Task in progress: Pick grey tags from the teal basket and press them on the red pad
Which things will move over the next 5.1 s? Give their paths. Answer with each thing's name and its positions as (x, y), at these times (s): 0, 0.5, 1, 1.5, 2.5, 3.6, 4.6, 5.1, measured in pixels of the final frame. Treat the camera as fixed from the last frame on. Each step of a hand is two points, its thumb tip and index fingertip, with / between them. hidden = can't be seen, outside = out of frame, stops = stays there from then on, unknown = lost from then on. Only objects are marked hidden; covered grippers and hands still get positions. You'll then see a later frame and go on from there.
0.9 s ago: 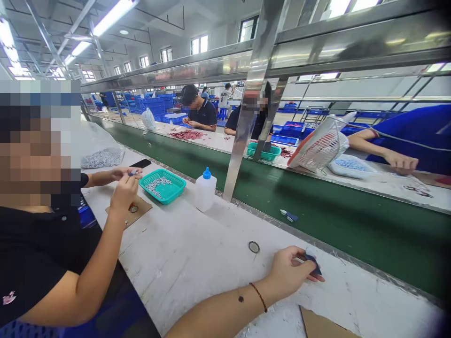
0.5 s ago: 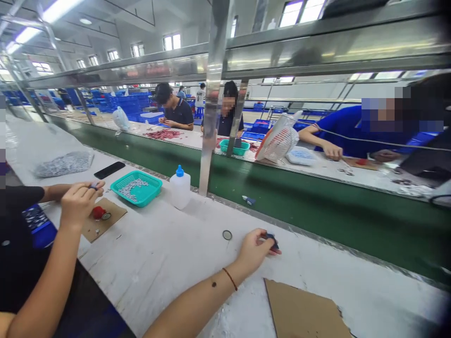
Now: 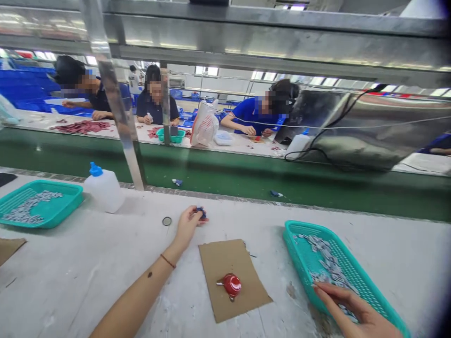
blue and white plastic part: (202, 214) (210, 216) (269, 182) (199, 242) (195, 260) (196, 266) (216, 188) (208, 178)
blue and white plastic part: (277, 194) (277, 194) (277, 194) (277, 194) (277, 194) (277, 194) (196, 183) (191, 179)
small grey tag: hidden hidden hidden (297, 287) (231, 282) (214, 272) hidden hidden
left hand: (205, 209)/(203, 209) (207, 213)/(207, 210) (263, 183)/(261, 167) (204, 235)/(198, 235) (205, 260)/(202, 253) (209, 273)/(208, 267) (195, 188)/(200, 182) (192, 177)/(192, 179)
right hand: (319, 287)/(318, 287) (332, 304)/(325, 302) unknown

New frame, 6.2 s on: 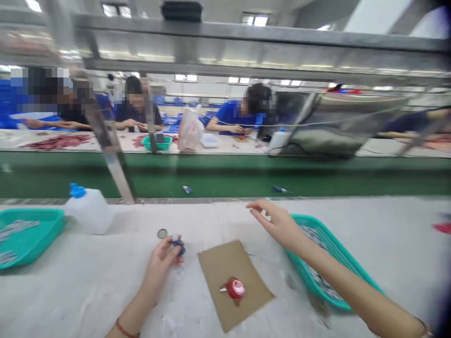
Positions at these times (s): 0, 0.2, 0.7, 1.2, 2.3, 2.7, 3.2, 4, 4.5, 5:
blue and white plastic part: (178, 245) (180, 247) (181, 246) (161, 228) (201, 260) (205, 267) (206, 271) (208, 278) (205, 281) (207, 285)
small grey tag: hidden hidden hidden hidden (254, 287) (257, 293) (241, 288) (235, 281) (217, 286) (217, 289)
left hand: (180, 244)/(179, 237) (180, 247)/(178, 241) (183, 246)/(181, 242) (170, 217)/(168, 223) (203, 261)/(203, 258) (208, 270)/(208, 265) (210, 275)/(210, 270) (213, 282)/(210, 279) (214, 289)/(212, 285) (214, 292)/(212, 287)
right hand: (254, 209)/(249, 209) (311, 245)/(304, 244) (291, 237)/(287, 239) (299, 241)/(291, 239) (261, 299)/(253, 291) (261, 294)/(257, 297) (243, 286)/(240, 288) (236, 278)/(236, 276) (219, 289)/(218, 284) (218, 290)/(217, 289)

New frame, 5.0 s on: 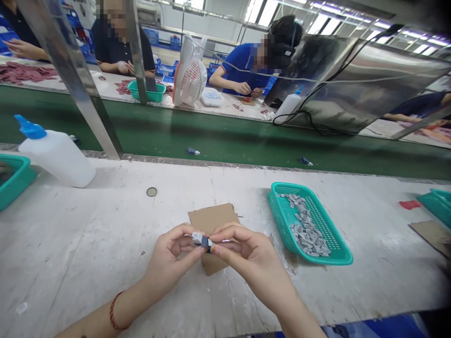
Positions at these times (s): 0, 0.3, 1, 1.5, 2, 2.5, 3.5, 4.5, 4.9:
blue and white plastic part: (202, 241) (204, 244) (208, 214) (214, 149) (213, 146) (205, 149) stops
blue and white plastic part: (193, 151) (193, 151) (193, 151) (171, 146) (178, 162) (201, 218) (200, 225) (192, 232) (189, 234)
left hand: (205, 245)/(204, 241) (206, 248)/(206, 244) (205, 214)/(208, 216) (169, 150)/(172, 145) (170, 159)/(175, 160) (194, 210)/(189, 208) (198, 222)/(193, 219) (199, 231)/(198, 226) (200, 233)/(203, 229)
right hand: (212, 245)/(210, 243) (211, 248)/(211, 248) (209, 202)/(204, 205) (208, 148)/(210, 149) (208, 150)/(209, 145) (299, 203)/(298, 204) (295, 208)/(287, 207) (230, 242)/(222, 246) (226, 240)/(219, 246)

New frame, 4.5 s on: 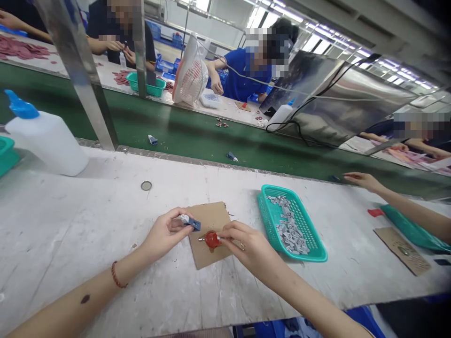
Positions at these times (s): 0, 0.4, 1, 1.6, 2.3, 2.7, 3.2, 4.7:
blue and white plastic part: (191, 223) (187, 224) (181, 221) (180, 220) (180, 197) (163, 144) hidden (30, 111)
blue and white plastic part: (232, 157) (232, 157) (232, 157) (232, 157) (232, 157) (232, 157) (232, 157) (197, 220)
small grey tag: (218, 238) (215, 237) (195, 223) hidden hidden hidden hidden hidden
left hand: (194, 225)/(193, 220) (195, 227)/(197, 223) (194, 226)/(195, 224) (192, 226)/(195, 221) (182, 203)/(182, 193) (164, 144)/(164, 142) unknown
right hand: (222, 237)/(215, 240) (219, 235)/(211, 240) (199, 224)/(193, 224) (196, 211)/(193, 216) (211, 198)/(199, 197) (293, 203)/(284, 202) (278, 201)/(274, 202) (278, 216)/(274, 214)

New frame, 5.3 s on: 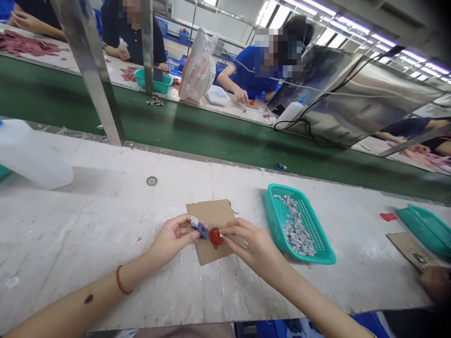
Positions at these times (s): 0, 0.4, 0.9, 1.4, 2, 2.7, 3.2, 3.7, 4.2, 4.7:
blue and white plastic part: (199, 227) (199, 228) (199, 228) (198, 229) (197, 232) (200, 220) (166, 145) (168, 140) (147, 137) (147, 137)
blue and white plastic part: (281, 166) (281, 166) (281, 166) (281, 166) (281, 166) (281, 166) (281, 166) (281, 166) (248, 148) (258, 156)
small grey tag: (221, 234) (220, 233) (205, 229) (202, 230) hidden hidden hidden hidden hidden hidden
left hand: (204, 230)/(204, 226) (204, 232)/(203, 227) (204, 233)/(198, 230) (203, 234)/(199, 230) (202, 234)/(197, 233) (229, 223)/(220, 216) (188, 143)/(181, 140) (185, 140)/(181, 136) (221, 153)/(224, 151) (218, 166)/(221, 165)
right hand: (226, 235)/(218, 236) (222, 232)/(217, 233) (205, 230)/(203, 228) (202, 232)/(201, 233) (199, 218)/(192, 220) (246, 221)/(220, 214) (295, 208)/(286, 203) (281, 200)/(280, 203) (288, 205)/(286, 209) (282, 204)/(276, 205)

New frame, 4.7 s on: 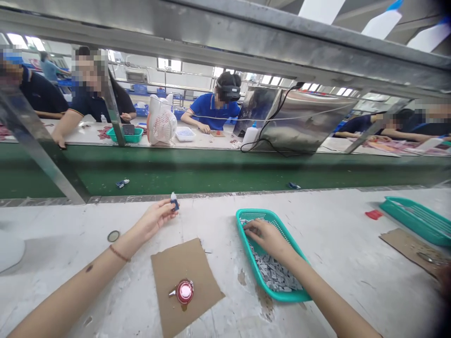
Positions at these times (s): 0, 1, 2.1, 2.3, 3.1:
blue and white plastic part: (174, 202) (102, 290) (125, 297) (125, 297) (116, 292)
small grey tag: hidden hidden (174, 289) (172, 289) (147, 290)
left hand: (175, 205)/(178, 203) (141, 280)/(149, 273) (152, 298)/(156, 288) (152, 297)/(155, 287) (146, 294)/(146, 288)
right hand: (248, 230)/(245, 232) (249, 238)/(249, 240) (175, 288)/(172, 298) (171, 286)/(171, 293) (143, 293)/(148, 291)

